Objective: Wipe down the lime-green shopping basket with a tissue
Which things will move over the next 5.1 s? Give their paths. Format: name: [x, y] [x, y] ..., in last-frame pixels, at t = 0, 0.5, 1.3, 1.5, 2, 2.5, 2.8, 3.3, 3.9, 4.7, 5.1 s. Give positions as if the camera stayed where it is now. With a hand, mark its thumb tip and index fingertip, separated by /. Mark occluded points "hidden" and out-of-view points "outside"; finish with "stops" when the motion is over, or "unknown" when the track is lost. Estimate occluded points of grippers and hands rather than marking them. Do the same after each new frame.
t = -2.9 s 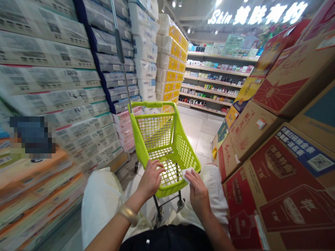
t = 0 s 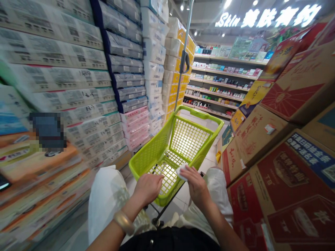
white tissue: [182, 172] [183, 172] [186, 171] [166, 190] [178, 178] [184, 171] [178, 176] [179, 170] [183, 167] [182, 169] [180, 170]
left hand: [161, 179]/[164, 178] [162, 181]/[164, 181] [161, 181]/[163, 181] [161, 182]/[164, 181] [160, 182]/[163, 182] [160, 182]/[162, 183] [158, 184]/[162, 185] [153, 177]/[157, 179] [175, 186]/[173, 183] [173, 187]/[173, 190] [167, 187]/[167, 189]
right hand: [185, 181]/[176, 178] [188, 182]/[177, 178] [189, 181]/[179, 178] [178, 194]/[167, 194] [184, 187]/[174, 184] [188, 182]/[178, 178] [183, 185]/[173, 183] [182, 180]/[172, 176] [186, 176]/[177, 171] stops

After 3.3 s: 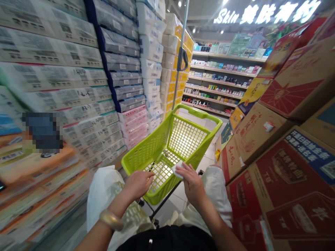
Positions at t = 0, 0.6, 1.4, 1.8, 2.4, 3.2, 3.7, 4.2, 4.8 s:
lime-green shopping basket cart: [171, 153] [170, 154] [168, 154] [168, 155] [166, 156] [165, 157] [165, 158] [168, 158] [169, 158]
white tissue: [177, 169] [182, 166] [181, 168] [179, 168] [171, 172] [182, 169] [175, 173] [175, 177] [188, 170]
left hand: [152, 177]/[156, 178] [173, 185]/[172, 182] [172, 186]/[172, 189] [166, 186]/[166, 188] [160, 195]/[161, 183] [169, 185]/[171, 184] [167, 186]/[167, 186] [167, 180]/[167, 188] [167, 180]/[169, 187]
right hand: [181, 179]/[171, 175] [185, 175]/[176, 170] [186, 176]/[176, 172] [185, 176]/[175, 172] [176, 179]/[168, 172] [187, 177]/[176, 166] [182, 181]/[170, 170] [184, 186]/[172, 173] [193, 179]/[182, 167]

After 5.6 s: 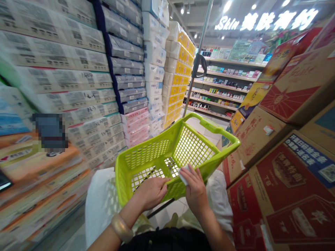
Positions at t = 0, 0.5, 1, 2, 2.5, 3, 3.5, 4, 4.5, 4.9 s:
white tissue: [184, 174] [189, 171] [184, 172] [177, 177] [192, 166] [191, 161] [196, 161] [198, 163] [193, 164] [215, 159]
left hand: [167, 184]/[171, 184] [166, 184]/[171, 184] [166, 184]/[170, 184] [166, 185]/[169, 184] [163, 182]/[164, 181] [155, 171]/[156, 164] [176, 178]/[178, 163] [175, 180]/[179, 165] stops
right hand: [189, 184]/[177, 172] [192, 182]/[181, 169] [188, 184]/[178, 171] [184, 187]/[172, 175] [193, 176]/[182, 164] [194, 169]/[184, 159] [200, 172]/[191, 159] [203, 172]/[194, 160] [200, 174]/[190, 161] [213, 169]/[205, 157]

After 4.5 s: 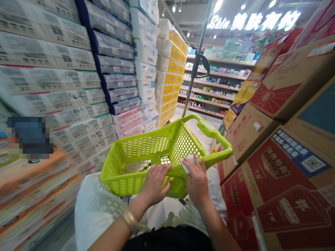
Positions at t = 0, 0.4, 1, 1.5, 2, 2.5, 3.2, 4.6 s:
lime-green shopping basket cart: [162, 159] [162, 158] [162, 160] [161, 159] [161, 159] [161, 158] [161, 156] [169, 147]
white tissue: [187, 163] [208, 157] [186, 165] [196, 161] [197, 160] [199, 163] [227, 163] [213, 166]
left hand: [170, 180]/[173, 165] [168, 180]/[172, 164] [168, 180]/[173, 165] [168, 180]/[173, 164] [167, 179]/[172, 165] [159, 173]/[163, 166] [158, 168]/[158, 167] [194, 165]/[199, 160]
right hand: [194, 172]/[184, 160] [207, 166]/[199, 155] [193, 172]/[183, 161] [200, 170]/[191, 158] [203, 168]/[194, 157] [207, 169]/[198, 158] [227, 168]/[221, 159] [216, 172]/[207, 163]

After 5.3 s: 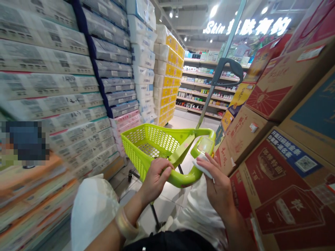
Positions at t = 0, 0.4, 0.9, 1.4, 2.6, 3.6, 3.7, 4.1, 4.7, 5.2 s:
white tissue: [202, 165] [191, 170] [179, 181] [203, 164] [184, 147] [176, 166] [189, 158] [188, 161] [187, 160] [171, 164]
left hand: [171, 166]/[173, 173] [163, 163]/[164, 172] [160, 164]/[159, 175] [151, 162]/[151, 175] [174, 171]/[165, 167] [167, 175]/[159, 173] [167, 174]/[159, 172] [167, 174]/[159, 172] [166, 177]/[158, 175] [162, 178]/[151, 178]
right hand: [203, 173]/[194, 166] [197, 178]/[185, 171] [191, 184]/[177, 179] [205, 173]/[196, 164] [185, 152]/[174, 148] [185, 170]/[173, 163] [192, 166]/[182, 158] [192, 170]/[181, 160] [192, 167]/[183, 157] [182, 169]/[170, 159]

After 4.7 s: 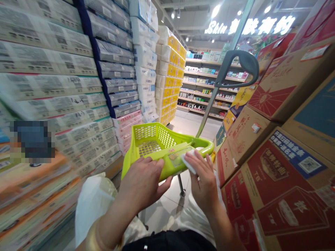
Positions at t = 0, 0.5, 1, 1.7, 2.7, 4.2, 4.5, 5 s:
white tissue: [189, 160] [172, 164] [178, 152] [197, 164] [191, 172] [192, 177] [204, 175] [179, 174]
left hand: [168, 176]/[160, 175] [164, 177]/[154, 178] [157, 173]/[148, 176] [144, 159]/[143, 162] [184, 174]/[184, 153] [165, 168]/[169, 157] stops
right hand: [194, 167]/[185, 157] [184, 169]/[171, 159] [179, 161]/[167, 154] [199, 172]/[188, 162] [201, 177]/[189, 168] [199, 183]/[191, 174] [202, 184]/[198, 173] [190, 179]/[178, 169]

